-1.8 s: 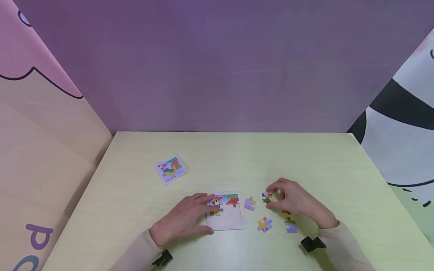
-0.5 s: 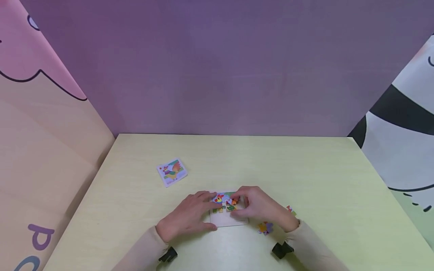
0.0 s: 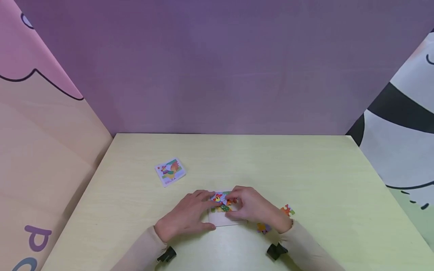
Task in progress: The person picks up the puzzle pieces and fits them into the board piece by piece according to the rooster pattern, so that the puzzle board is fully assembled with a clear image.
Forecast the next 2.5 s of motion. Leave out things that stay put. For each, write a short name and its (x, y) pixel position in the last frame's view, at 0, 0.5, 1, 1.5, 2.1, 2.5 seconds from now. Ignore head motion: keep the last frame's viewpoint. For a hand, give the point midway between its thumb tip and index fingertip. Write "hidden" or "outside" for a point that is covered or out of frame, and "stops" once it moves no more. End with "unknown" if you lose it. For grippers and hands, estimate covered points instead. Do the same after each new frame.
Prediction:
lilac and pink corner puzzle piece: (250, 206) (250, 206) (250, 206) (254, 200) (257, 197) (257, 194)
right hand: (233, 206) (232, 205) (253, 189) (259, 200) (262, 197) (263, 196)

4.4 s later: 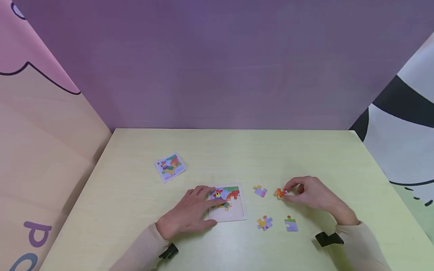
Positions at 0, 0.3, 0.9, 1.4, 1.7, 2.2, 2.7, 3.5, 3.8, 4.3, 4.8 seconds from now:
orange tail puzzle piece: (280, 193) (266, 195) (251, 197) (237, 199) (235, 199) (233, 200) (233, 199) (233, 201) stops
right hand: (289, 194) (277, 195) (262, 196) (249, 198) (246, 198) (244, 198) (245, 198) (246, 199) (245, 202) stops

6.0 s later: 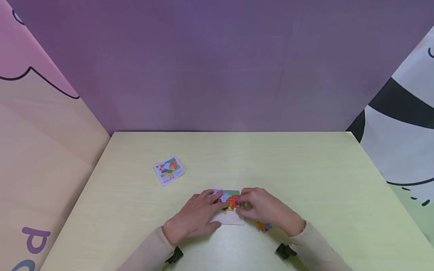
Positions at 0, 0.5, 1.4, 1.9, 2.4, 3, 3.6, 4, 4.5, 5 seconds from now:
lilac and pink corner puzzle piece: hidden hidden hidden hidden (262, 194) (263, 193) (263, 194) (259, 199) (241, 203) (222, 206)
left hand: (234, 209) (233, 210) (233, 210) (232, 209) (223, 205) stops
right hand: (245, 207) (244, 206) (245, 208) (240, 197) (269, 177) (269, 196) (268, 194) (265, 199) (248, 204) (228, 206)

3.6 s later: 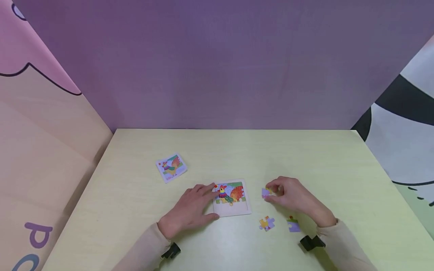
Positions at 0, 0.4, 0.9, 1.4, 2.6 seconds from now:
lilac and pink corner puzzle piece: (267, 193) (263, 198) (244, 202) (225, 205) hidden
right hand: (272, 193) (269, 197) (251, 202) (232, 204) unknown

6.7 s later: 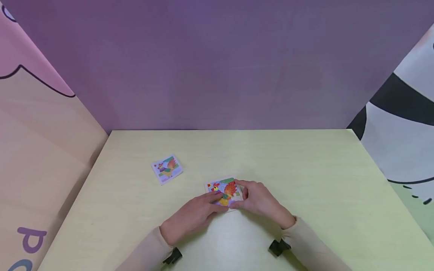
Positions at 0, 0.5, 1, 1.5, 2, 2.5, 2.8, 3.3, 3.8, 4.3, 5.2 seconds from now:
lilac and green corner puzzle piece: (289, 225) (289, 225) (289, 225) (269, 196) (268, 196) (254, 196) (240, 198) (236, 198) stops
right hand: (240, 191) (241, 192) (290, 210) (273, 192) (272, 195) (260, 196) (245, 197) stops

